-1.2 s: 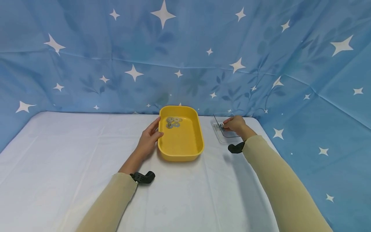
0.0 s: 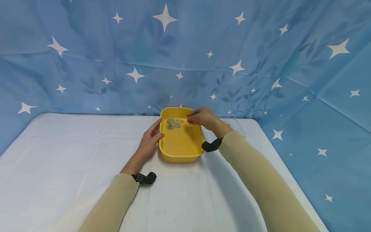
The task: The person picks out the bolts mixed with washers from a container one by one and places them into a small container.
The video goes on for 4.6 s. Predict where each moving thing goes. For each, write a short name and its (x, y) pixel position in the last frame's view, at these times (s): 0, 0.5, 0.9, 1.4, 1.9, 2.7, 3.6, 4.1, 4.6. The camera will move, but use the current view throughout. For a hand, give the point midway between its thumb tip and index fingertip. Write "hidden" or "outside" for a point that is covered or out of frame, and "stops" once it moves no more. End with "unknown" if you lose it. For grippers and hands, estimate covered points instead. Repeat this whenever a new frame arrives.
small silver bolt: (170, 127) (170, 127) (170, 127) (166, 127) (163, 126) (182, 121) (210, 118) (225, 124) (225, 127)
right hand: (190, 117) (178, 121) (175, 123) (169, 124) (166, 126) (183, 122) (212, 118) (227, 124) (229, 129)

